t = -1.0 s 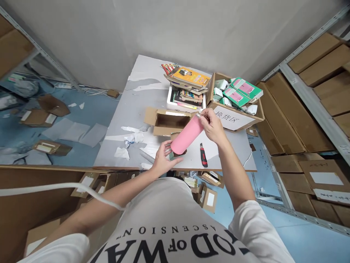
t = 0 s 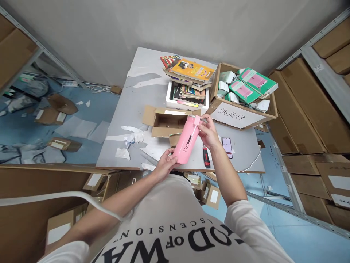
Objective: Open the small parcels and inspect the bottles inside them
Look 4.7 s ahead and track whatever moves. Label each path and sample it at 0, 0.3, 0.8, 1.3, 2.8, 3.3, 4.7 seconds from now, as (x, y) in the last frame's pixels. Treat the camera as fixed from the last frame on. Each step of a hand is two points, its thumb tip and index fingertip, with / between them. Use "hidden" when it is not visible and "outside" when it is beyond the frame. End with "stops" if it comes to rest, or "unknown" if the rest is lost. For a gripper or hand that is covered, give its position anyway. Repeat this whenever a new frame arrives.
pink bottle: (186, 139) (188, 137) (189, 134) (185, 141) (190, 145) (182, 148) hidden
green and white bottle box: (174, 141) (174, 141) (174, 141) (174, 141) (171, 151) (171, 150) (175, 151)
left hand: (178, 158)/(178, 152) (182, 161)/(178, 152) (178, 152)/(176, 147) (169, 147)/(181, 151) (177, 165)/(167, 142) (178, 161)/(172, 142) (175, 160)/(174, 152)
right hand: (198, 124)/(202, 120) (199, 121)/(202, 119) (207, 122)/(202, 115) (201, 127)/(200, 121) (202, 143)/(210, 133) (187, 148)/(192, 138) (187, 153)/(185, 150)

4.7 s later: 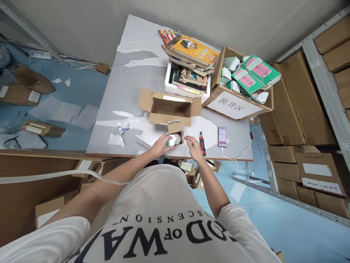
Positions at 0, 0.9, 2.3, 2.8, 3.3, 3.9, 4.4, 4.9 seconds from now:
green and white bottle box: (174, 139) (173, 140) (240, 49) stops
opened cardboard parcel: (170, 110) (170, 110) (170, 110) (170, 110) (171, 115) (171, 128) stops
left hand: (174, 148)/(173, 140) (175, 149)/(174, 130) (151, 151)/(148, 145) (152, 130)/(145, 123) (156, 124)/(151, 118) (157, 134)/(153, 125) (152, 134)/(151, 130) (151, 148)/(154, 136)
right hand: (187, 141)/(184, 138) (176, 152)/(171, 139) (239, 53)/(255, 42) (217, 102)/(228, 91) (187, 127)/(188, 122) (187, 134)/(186, 135) (191, 145)/(193, 140) (182, 148)/(183, 145)

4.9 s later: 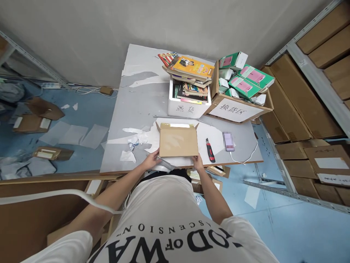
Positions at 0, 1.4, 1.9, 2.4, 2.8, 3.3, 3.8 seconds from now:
opened cardboard parcel: (178, 140) (177, 150) (179, 147) stops
red and black utility knife: (210, 151) (210, 151) (209, 147) (195, 139) (179, 146) (208, 149) (232, 143)
left hand: (163, 160)/(164, 149) (166, 153)/(163, 154) (173, 160)/(176, 156) (172, 159)/(176, 157) (173, 160)/(176, 157) stops
right hand: (192, 157)/(193, 154) (197, 152)/(198, 157) (207, 155)/(212, 151) (199, 147)/(198, 136) (186, 151)/(174, 146) (216, 153)/(203, 149) (233, 152)/(235, 144)

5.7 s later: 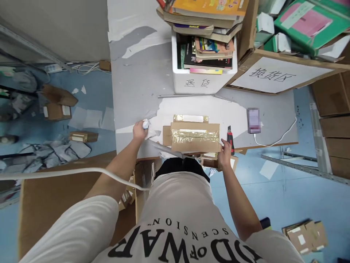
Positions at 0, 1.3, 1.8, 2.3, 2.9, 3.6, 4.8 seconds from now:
opened cardboard parcel: (194, 137) (254, 188) (247, 177) (243, 168) hidden hidden hidden
red and black utility knife: (230, 140) (230, 140) (230, 140) (230, 140) (242, 132) (230, 130) (235, 135)
crumpled white paper scraps: (145, 124) hidden (235, 157) hidden hidden hidden hidden
right hand: (221, 143)/(222, 138) (274, 213)/(263, 201) (269, 199)/(256, 187) (248, 157)/(250, 151) (248, 132)/(256, 128) (233, 138)/(237, 135) (226, 155)/(228, 145)

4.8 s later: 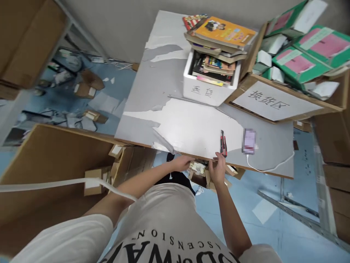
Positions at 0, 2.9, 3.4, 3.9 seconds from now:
sealed cardboard parcel with white label: hidden (93, 185) (94, 182) (102, 182)
left hand: (189, 165)/(195, 161) (97, 193)/(95, 195) (88, 197)/(93, 196) (92, 196)/(98, 192)
right hand: (211, 161)/(214, 152) (100, 177)/(99, 173) (97, 168)/(101, 167) (100, 167)/(103, 171)

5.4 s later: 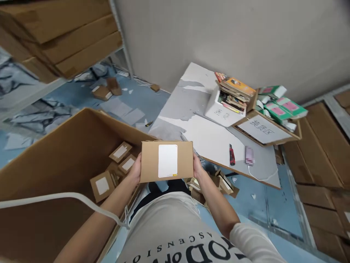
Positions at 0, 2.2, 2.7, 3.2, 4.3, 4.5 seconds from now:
sealed cardboard parcel with white label: (167, 161) (213, 138) stops
right hand: (190, 151)/(183, 155) (223, 151)/(222, 147) (228, 142)/(224, 148) (228, 141)/(222, 144) (229, 145)/(225, 145) (227, 141)/(222, 145)

